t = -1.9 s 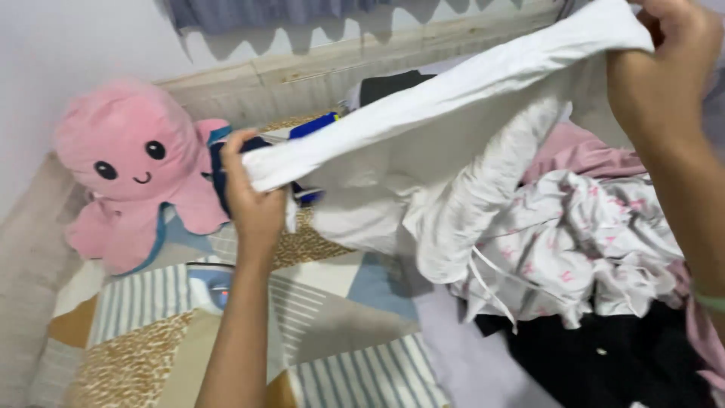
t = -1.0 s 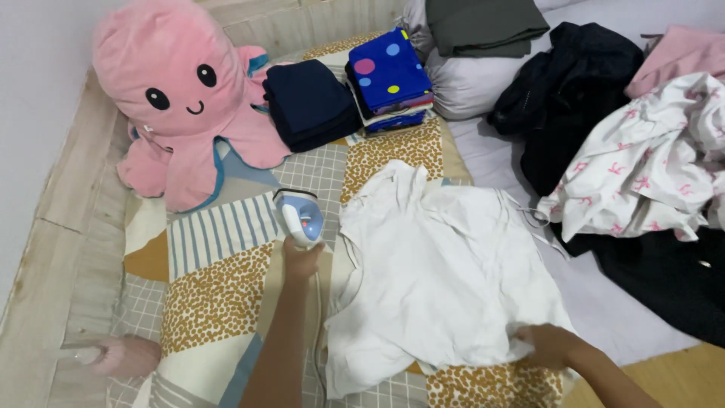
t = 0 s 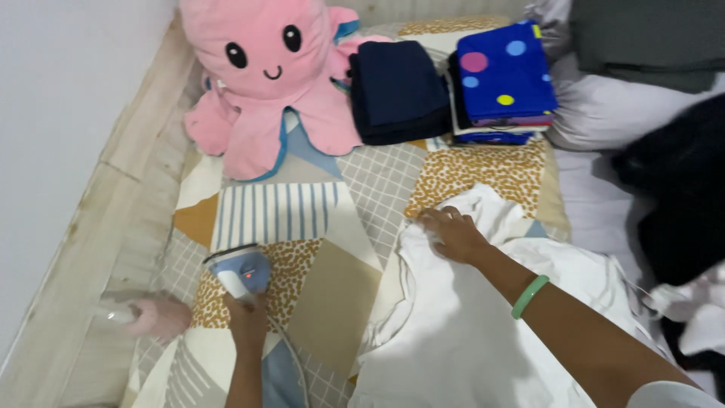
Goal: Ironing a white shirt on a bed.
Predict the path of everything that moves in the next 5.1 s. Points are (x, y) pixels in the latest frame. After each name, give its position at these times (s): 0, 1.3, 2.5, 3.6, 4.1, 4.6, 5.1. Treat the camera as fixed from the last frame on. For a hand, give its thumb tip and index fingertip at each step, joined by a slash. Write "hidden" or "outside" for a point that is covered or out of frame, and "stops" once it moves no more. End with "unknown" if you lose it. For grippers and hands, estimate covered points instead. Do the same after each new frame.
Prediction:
white shirt: (487, 323) (442, 248) (430, 211) (439, 235) (436, 246) (439, 274) (432, 305)
left hand: (258, 294)/(233, 287) (216, 178)/(207, 158) (438, 314)/(422, 301) (331, 281)/(309, 277) (291, 323)/(285, 313) (326, 350)/(309, 342) (361, 341)/(350, 305)
right hand: (436, 246)/(419, 221) (663, 185)/(628, 187) (509, 309)/(503, 320) (525, 366)/(530, 344) (613, 365)/(614, 342) outside/(591, 400) outside

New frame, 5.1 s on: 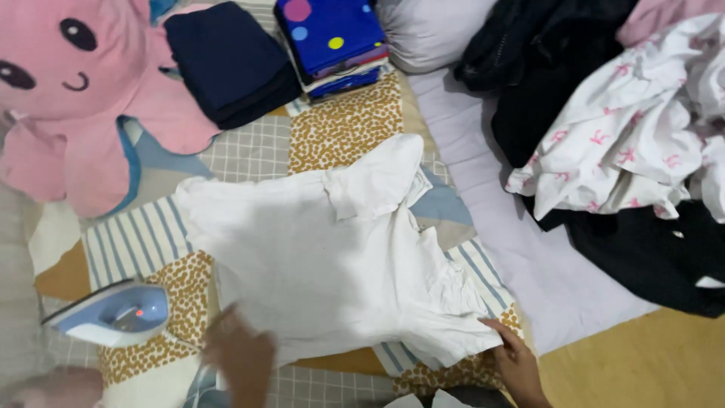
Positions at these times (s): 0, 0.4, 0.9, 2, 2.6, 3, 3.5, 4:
white shirt: (334, 266) (331, 265) (345, 250) (315, 206) (321, 213) (325, 220) (322, 229) (324, 228)
left hand: (264, 333)/(238, 305) (432, 223)/(415, 220) (425, 194)/(417, 177) (278, 292)/(248, 300) (364, 270)/(359, 271) (388, 291)/(379, 299) (380, 313)/(374, 328) (155, 315)/(135, 341)
right hand: (495, 341)/(484, 322) (505, 350)/(492, 326) (516, 368)/(507, 355) (431, 252)/(448, 246) (439, 290)/(448, 278) (448, 298)/(453, 291) (450, 309)/(459, 297) (431, 252)/(442, 239)

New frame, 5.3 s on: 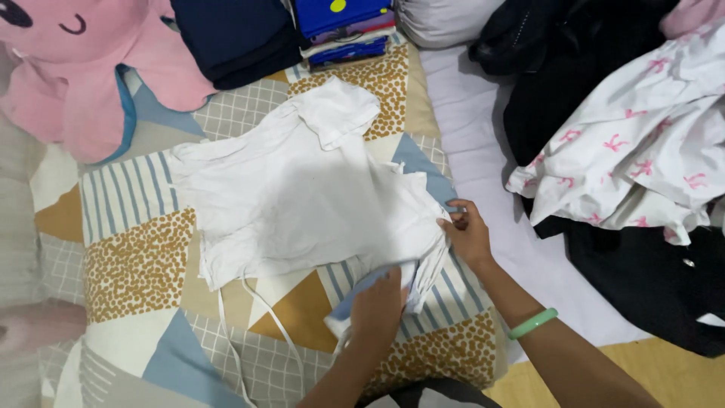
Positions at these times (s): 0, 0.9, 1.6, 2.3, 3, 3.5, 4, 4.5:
white shirt: (312, 198) (301, 201) (304, 187) (289, 185) (298, 169) (301, 164) (305, 168) (310, 173)
blue and white iron: (372, 295) (376, 263) (379, 238) (391, 201) (414, 196) (414, 190) (420, 211) (419, 235)
left hand: (410, 286)/(394, 275) (407, 249)/(391, 242) (413, 257)/(411, 234) (418, 221)/(419, 197) (421, 231)/(432, 212) (429, 226)/(438, 204) (424, 246)/(440, 230) (429, 265)/(439, 246)
right hand: (439, 222)/(449, 205) (424, 275)/(438, 267) (417, 301)/(429, 300) (423, 303)/(436, 306) (425, 305)/(434, 314) (424, 305)/(433, 315) stops

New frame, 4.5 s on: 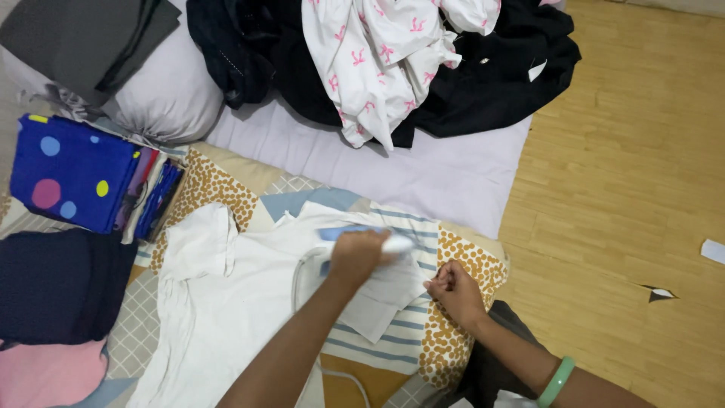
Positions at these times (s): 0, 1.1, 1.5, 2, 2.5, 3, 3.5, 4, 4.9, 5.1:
white shirt: (244, 306) (267, 321) (268, 318) (266, 319) (262, 315) (259, 312) (261, 319) (261, 319) (249, 319) (249, 322)
blue and white iron: (362, 246) (376, 313) (377, 334) (328, 379) (355, 341) (350, 309) (354, 337) (364, 351) (340, 301) (336, 295)
left hand: (391, 256)/(382, 235) (400, 289)/(379, 281) (416, 316)/(392, 304) (351, 344)/(328, 342) (386, 313)/(364, 310) (366, 275)/(348, 281) (377, 302)/(356, 305) (397, 319)/(377, 316) (363, 263)/(346, 266) (358, 258)/(339, 260)
right hand: (427, 282)/(441, 280) (434, 282)/(446, 278) (444, 275)/(456, 271) (419, 289)/(424, 280) (419, 281)/(424, 277) (411, 271)/(401, 260) (415, 274)/(395, 253) (418, 272)/(397, 251) (418, 267)/(419, 249) (416, 269)/(418, 251)

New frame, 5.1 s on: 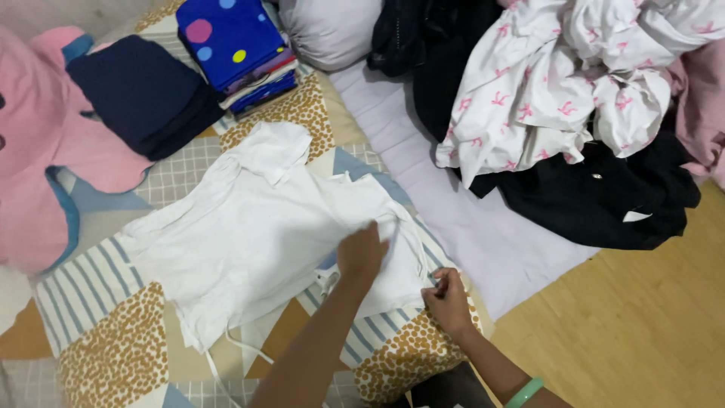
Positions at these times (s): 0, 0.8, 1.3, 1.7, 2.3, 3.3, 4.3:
white shirt: (272, 232) (283, 237) (283, 237) (283, 237) (286, 237) (293, 282) (311, 292)
blue and white iron: (357, 255) (381, 288) (343, 324) (80, 332) (68, 336) stops
left hand: (388, 245)/(373, 236) (415, 296)/(405, 278) (345, 308)/(324, 292) (71, 339)/(72, 340) (103, 361)/(86, 374) (229, 384)/(227, 386) (223, 322)/(187, 300)
right hand: (423, 291)/(436, 278) (470, 275)/(475, 272) (429, 272)/(429, 278) (424, 289)/(437, 293) (436, 279)/(442, 284) (491, 298)/(500, 294) (414, 221)/(432, 207)

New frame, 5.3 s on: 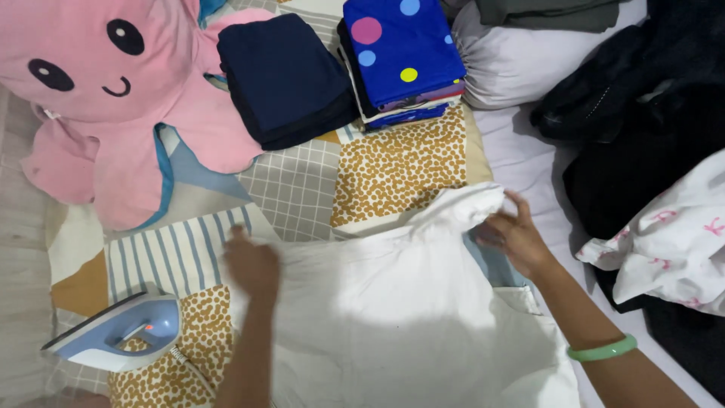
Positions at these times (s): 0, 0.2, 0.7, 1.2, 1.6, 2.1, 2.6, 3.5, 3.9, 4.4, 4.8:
white shirt: (397, 317) (394, 309) (402, 297) (395, 296) (393, 298) (384, 294) (376, 268) (372, 266) (375, 282) (370, 290) (370, 285)
left hand: (273, 242)/(253, 231) (414, 243)/(406, 194) (406, 184)/(400, 167) (319, 196)/(314, 179) (255, 251)/(241, 238) (226, 228)/(207, 219) (224, 204)/(211, 200) (286, 372)/(249, 373) (264, 403)/(244, 388) (246, 394)/(246, 391) (320, 398)/(299, 396)
right hand: (487, 219)/(494, 199) (470, 223)/(465, 218) (463, 220)/(455, 203) (483, 230)/(490, 226) (494, 251)/(488, 250) (503, 235)/(508, 217) (458, 140)/(466, 139) (367, 378)/(362, 348) (392, 398)/(372, 377) outside (337, 373)/(324, 343)

